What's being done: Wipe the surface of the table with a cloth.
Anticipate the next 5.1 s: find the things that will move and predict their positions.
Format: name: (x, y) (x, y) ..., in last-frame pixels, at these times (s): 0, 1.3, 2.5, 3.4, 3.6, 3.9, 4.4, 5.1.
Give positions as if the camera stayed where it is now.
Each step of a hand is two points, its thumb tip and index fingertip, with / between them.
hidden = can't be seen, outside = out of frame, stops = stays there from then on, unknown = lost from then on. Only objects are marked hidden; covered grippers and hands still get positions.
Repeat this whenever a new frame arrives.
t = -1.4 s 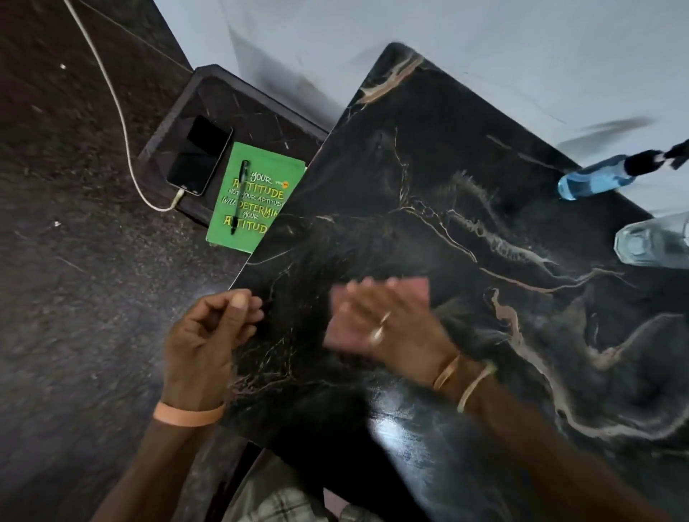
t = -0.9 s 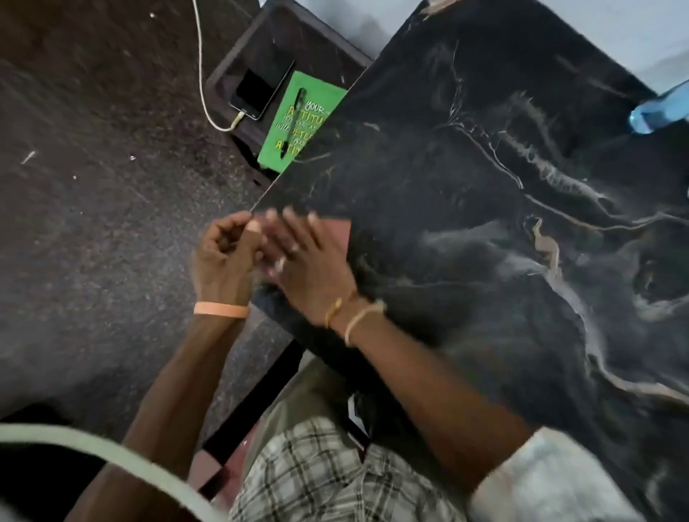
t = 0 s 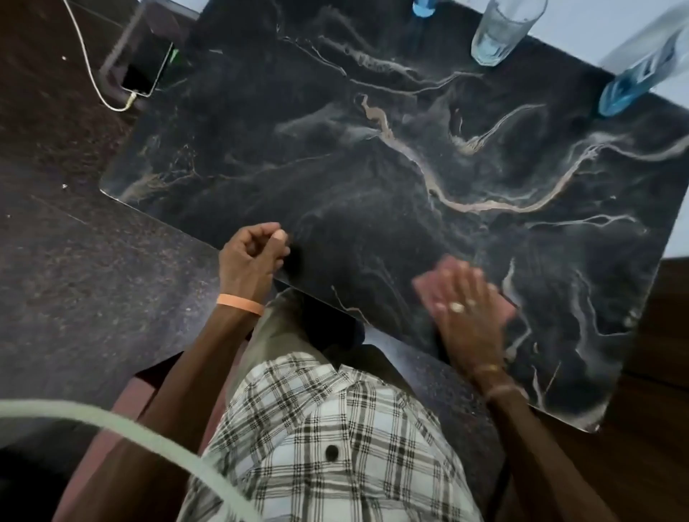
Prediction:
pink folded cloth: (463, 296) (192, 44) (370, 101) (500, 264) (436, 273) (486, 283) (268, 149) (229, 111)
left hand: (280, 234)/(278, 228) (96, 150)/(125, 175) (336, 120)/(342, 110) (418, 233)/(422, 226) (405, 232)/(408, 224) (340, 214)/(343, 206) (231, 142)/(234, 136) (179, 111)/(182, 100)
right hand: (451, 309)/(439, 275) (162, 56)/(168, 46) (349, 116)/(355, 79) (475, 266)/(490, 231) (419, 283)/(412, 255) (466, 268)/(492, 258) (245, 172)/(239, 133) (211, 133)/(199, 98)

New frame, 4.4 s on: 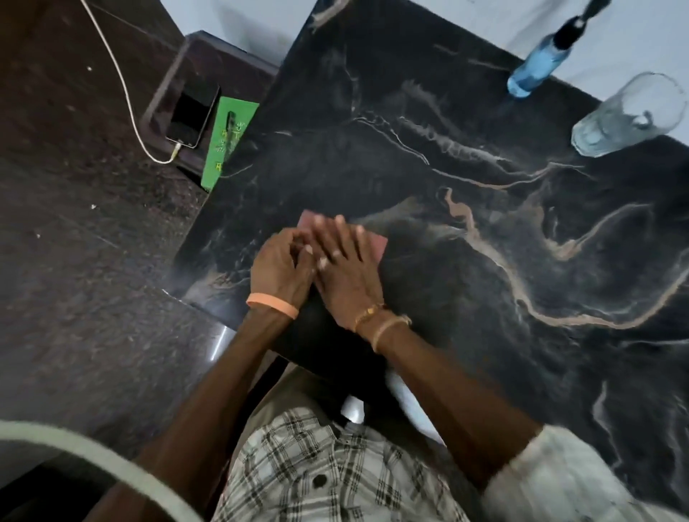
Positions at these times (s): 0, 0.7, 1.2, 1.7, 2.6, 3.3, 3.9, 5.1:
pink folded cloth: (340, 245) (299, 202) (566, 382) (493, 395) (565, 411) outside outside outside
left hand: (307, 249)/(309, 239) (252, 214)/(254, 200) (416, 351)/(419, 339) (450, 370)/(454, 357) (569, 412)/(549, 377) outside outside outside
right hand: (315, 270)/(311, 229) (279, 227)/(267, 188) (543, 378)/(566, 354) (479, 411)/(471, 379) (583, 409)/(587, 392) outside outside outside

